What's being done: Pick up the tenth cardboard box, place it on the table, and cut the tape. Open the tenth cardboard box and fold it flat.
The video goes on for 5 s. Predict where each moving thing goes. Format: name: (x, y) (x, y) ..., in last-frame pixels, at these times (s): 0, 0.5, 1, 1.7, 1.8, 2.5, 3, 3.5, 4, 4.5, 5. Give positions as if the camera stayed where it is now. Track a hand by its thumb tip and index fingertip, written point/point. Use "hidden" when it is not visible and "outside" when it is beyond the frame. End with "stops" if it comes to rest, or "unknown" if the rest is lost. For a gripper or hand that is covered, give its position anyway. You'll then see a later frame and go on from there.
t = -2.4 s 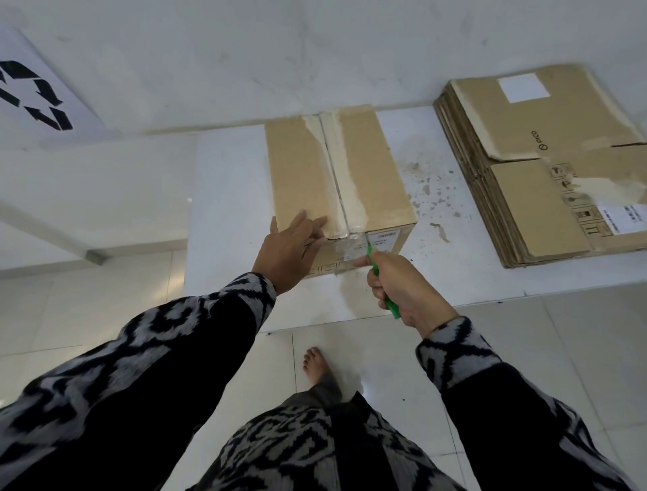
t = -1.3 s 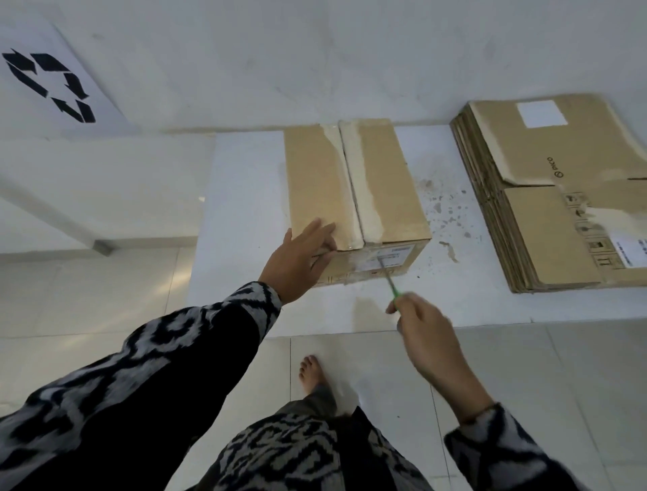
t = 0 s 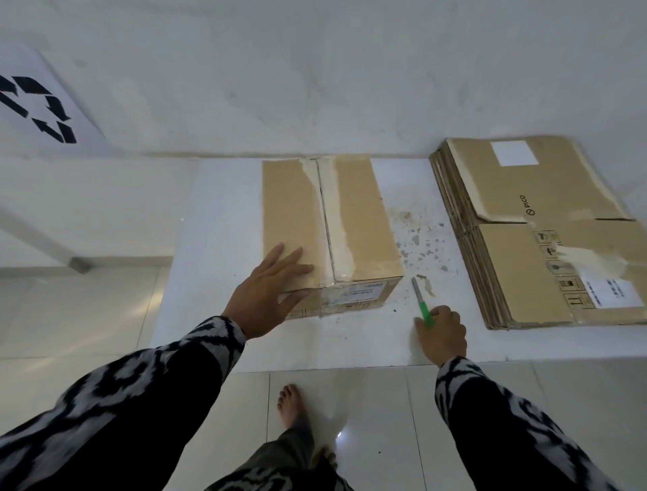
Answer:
brown PICO cardboard box: (330, 231) (330, 231) (330, 231) (330, 231) (330, 231) (315, 201) (334, 201) (369, 210) (345, 189) (340, 181) (346, 185)
green utility knife: (425, 310) (439, 225) (441, 206) (424, 248) (421, 249) (427, 267) stops
left hand: (308, 288)/(311, 264) (342, 227)/(339, 215) (333, 232)/(326, 218) (305, 236)/(290, 222) (302, 239)/(279, 218) (302, 220)/(280, 183) (353, 253)/(349, 173) (322, 211)/(327, 231) (281, 189)/(274, 162) (364, 204)/(369, 161) (357, 201)/(367, 155)
right hand: (420, 319)/(431, 319) (441, 213)/(424, 215) (437, 202)/(426, 183) (427, 265)/(431, 243) (425, 268)/(430, 246) (359, 234)/(374, 224) (415, 215)/(387, 239) (431, 227)/(411, 240) (440, 190)/(462, 189) (429, 175)/(411, 167) (442, 169)/(409, 197)

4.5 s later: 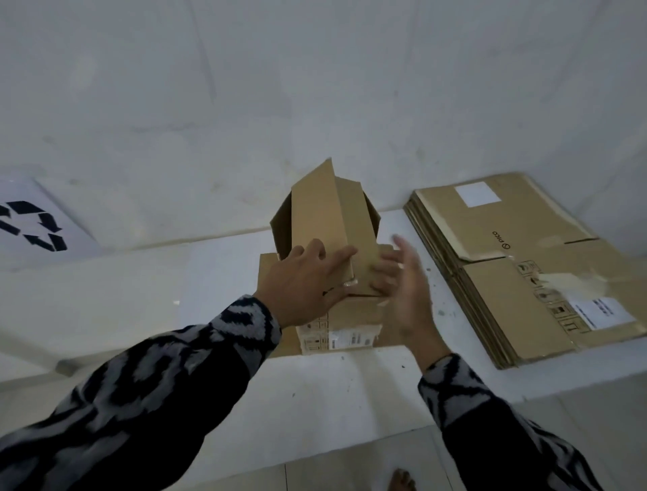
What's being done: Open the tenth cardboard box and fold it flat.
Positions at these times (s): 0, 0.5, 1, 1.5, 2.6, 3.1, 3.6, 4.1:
brown PICO cardboard box: (329, 258) (334, 260) (332, 257) (328, 271) (315, 383) (324, 325) (468, 261) (566, 249)
left hand: (355, 279)/(352, 239) (347, 276)/(349, 233) (314, 277)/(314, 239) (288, 298)/(273, 305) (245, 464)/(236, 467) (255, 376)/(254, 372) (400, 292)/(396, 290) (525, 276)/(507, 277)
right hand: (407, 244)/(390, 236) (417, 230)/(393, 258) (331, 255)/(359, 245) (334, 264)/(362, 252) (405, 417)/(432, 408) (408, 368)/(404, 361) (573, 292)/(566, 287) outside

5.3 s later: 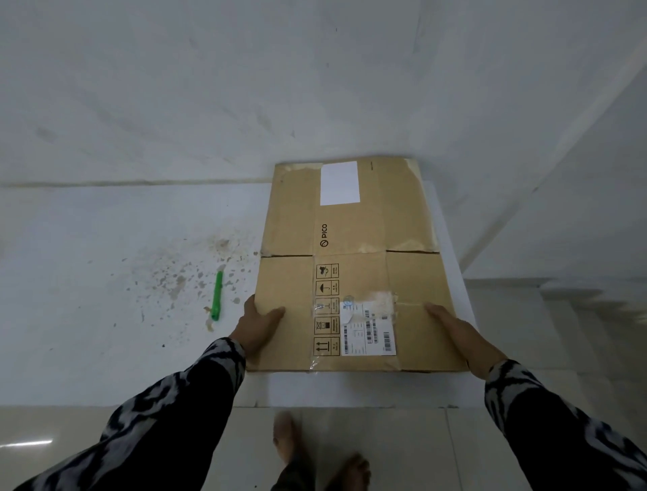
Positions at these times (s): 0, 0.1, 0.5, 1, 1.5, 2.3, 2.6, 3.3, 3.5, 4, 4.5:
brown PICO cardboard box: (352, 263) (351, 262) (348, 260) (346, 258) (346, 258) (337, 314) (289, 354) outside outside outside outside
stack of flattened cardboard boxes: (352, 269) (352, 269) (348, 266) (347, 264) (348, 263) (338, 318) (294, 355) outside outside outside outside
left hand: (287, 301)/(258, 298) (291, 294)/(258, 301) (291, 304)/(275, 319) (277, 281)/(283, 297) (280, 270)/(277, 287) (254, 318)/(246, 333) (199, 348)/(197, 359) outside outside outside outside
right hand: (424, 301)/(426, 317) (423, 301)/(423, 319) (420, 300)/(420, 319) (424, 276)/(414, 297) (420, 269)/(408, 283) (416, 340)/(423, 334) (372, 396)/(389, 381) outside outside outside outside

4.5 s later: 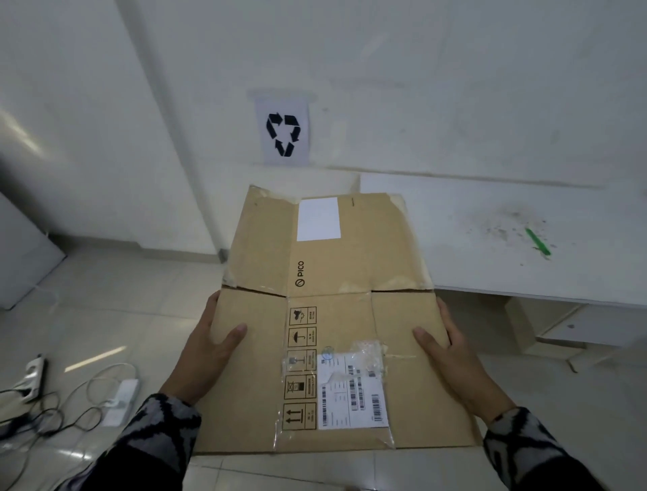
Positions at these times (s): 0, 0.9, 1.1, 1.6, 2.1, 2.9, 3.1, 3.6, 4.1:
brown PICO cardboard box: (332, 309) (240, 233) (225, 228) (252, 247) (270, 295) (274, 305) stops
stack of flattened cardboard boxes: (332, 314) (239, 236) (224, 231) (252, 249) (270, 296) (273, 306) stops
left hand: (246, 320)/(232, 289) (184, 234)/(178, 219) (174, 230)/(172, 216) (212, 247)/(210, 237) (240, 296)/(237, 285) (246, 308)/(243, 298) (247, 302)/(244, 293) (250, 301)/(245, 299) (250, 305)/(245, 302)
right hand: (416, 325)/(435, 293) (289, 240)/(315, 227) (270, 239)/(295, 228) (289, 258)/(309, 250) (298, 307)/(311, 298) (298, 314)/(310, 306) (297, 310)/(308, 302) (301, 305)/(312, 307) (298, 307)/(304, 307)

